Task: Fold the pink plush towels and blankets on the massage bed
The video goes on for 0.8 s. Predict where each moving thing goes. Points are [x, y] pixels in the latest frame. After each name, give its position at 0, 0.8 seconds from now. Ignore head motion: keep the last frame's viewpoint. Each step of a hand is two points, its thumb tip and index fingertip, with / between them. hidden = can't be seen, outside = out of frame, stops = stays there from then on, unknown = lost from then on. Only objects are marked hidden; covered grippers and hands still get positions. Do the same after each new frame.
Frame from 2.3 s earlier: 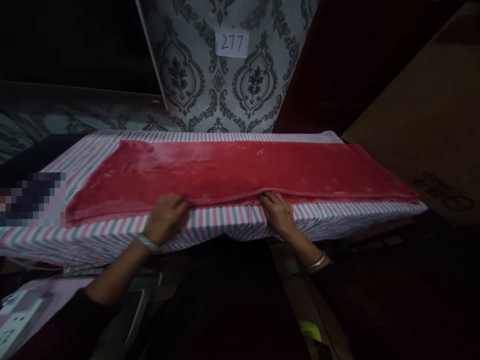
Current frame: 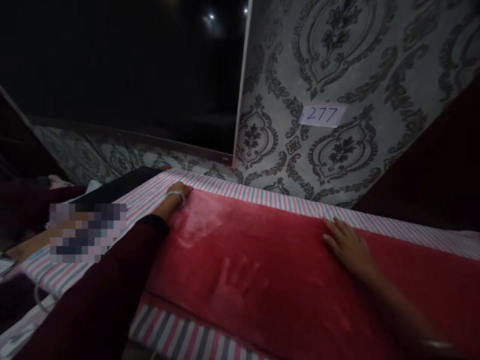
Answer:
left hand: [191, 187]/[184, 189] [180, 193]/[171, 200]

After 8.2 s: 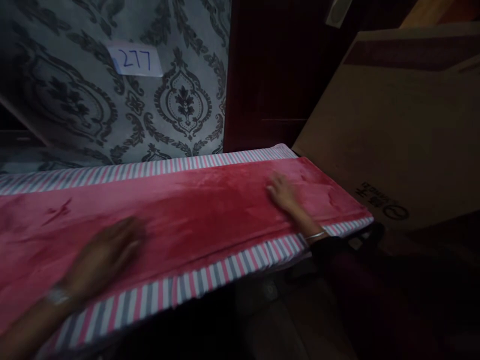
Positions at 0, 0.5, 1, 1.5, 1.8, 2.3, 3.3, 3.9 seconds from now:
left hand: [157, 226]/[166, 207] [187, 255]/[193, 233] [171, 268]/[170, 242] [92, 283]/[94, 253] outside [18, 262]/[11, 246] [25, 221]/[29, 208] outside
right hand: [270, 187]/[269, 178] [275, 203]/[278, 193] [200, 241]/[197, 224] [174, 236]/[169, 220] [168, 248]/[163, 230] [170, 248]/[166, 230] [173, 248]/[164, 232] [169, 247]/[165, 230]

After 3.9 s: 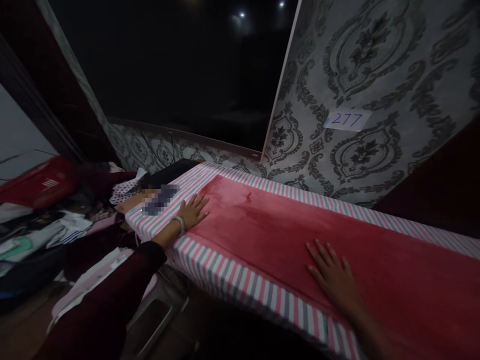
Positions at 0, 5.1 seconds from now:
left hand: [208, 212]/[209, 199] [278, 232]/[288, 218]
right hand: [309, 264]/[306, 245] outside

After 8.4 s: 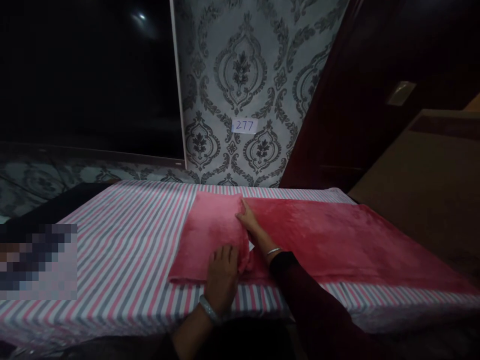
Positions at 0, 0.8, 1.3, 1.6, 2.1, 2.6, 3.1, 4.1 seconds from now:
left hand: [235, 265]/[239, 253] [237, 273]/[251, 260] [220, 207]/[218, 198] unknown
right hand: [238, 215]/[239, 200] [248, 222]/[247, 209] [229, 208]/[234, 199] [230, 212]/[236, 202] [248, 227]/[250, 214] [256, 240]/[257, 221] [240, 233]/[239, 216] [226, 204]/[228, 196]

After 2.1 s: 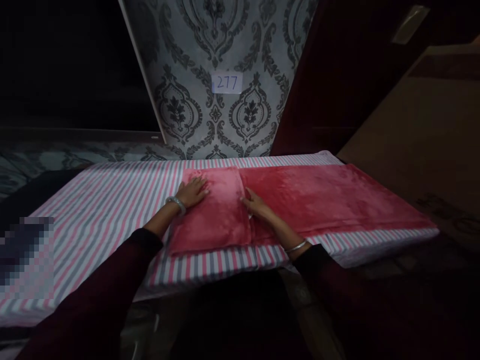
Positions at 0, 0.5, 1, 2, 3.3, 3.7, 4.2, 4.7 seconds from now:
left hand: [207, 191]/[206, 180] [211, 220]/[208, 201] [218, 224]/[213, 201] [203, 179]/[202, 172] [219, 226]/[214, 206] [218, 226]/[213, 205] [215, 226]/[211, 205] [207, 203]/[202, 189]
right hand: [238, 198]/[240, 185] [247, 209]/[247, 191] [230, 204]/[228, 188] [214, 177]/[216, 169] [230, 221]/[231, 204] [224, 229]/[225, 212] [240, 226]/[238, 215] [217, 197]/[219, 185]

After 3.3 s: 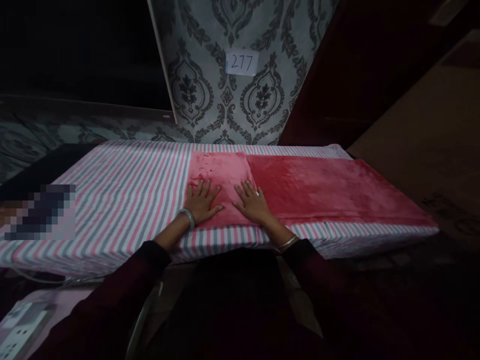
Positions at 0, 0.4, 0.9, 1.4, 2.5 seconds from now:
left hand: [222, 205]/[218, 187] [221, 204]/[217, 186] [218, 205]/[216, 185] [212, 184]/[207, 170] [203, 160]/[196, 153]
right hand: [233, 201]/[234, 186] [227, 207]/[228, 192] [242, 206]/[241, 196] [221, 179]/[224, 168] [225, 166]/[228, 159]

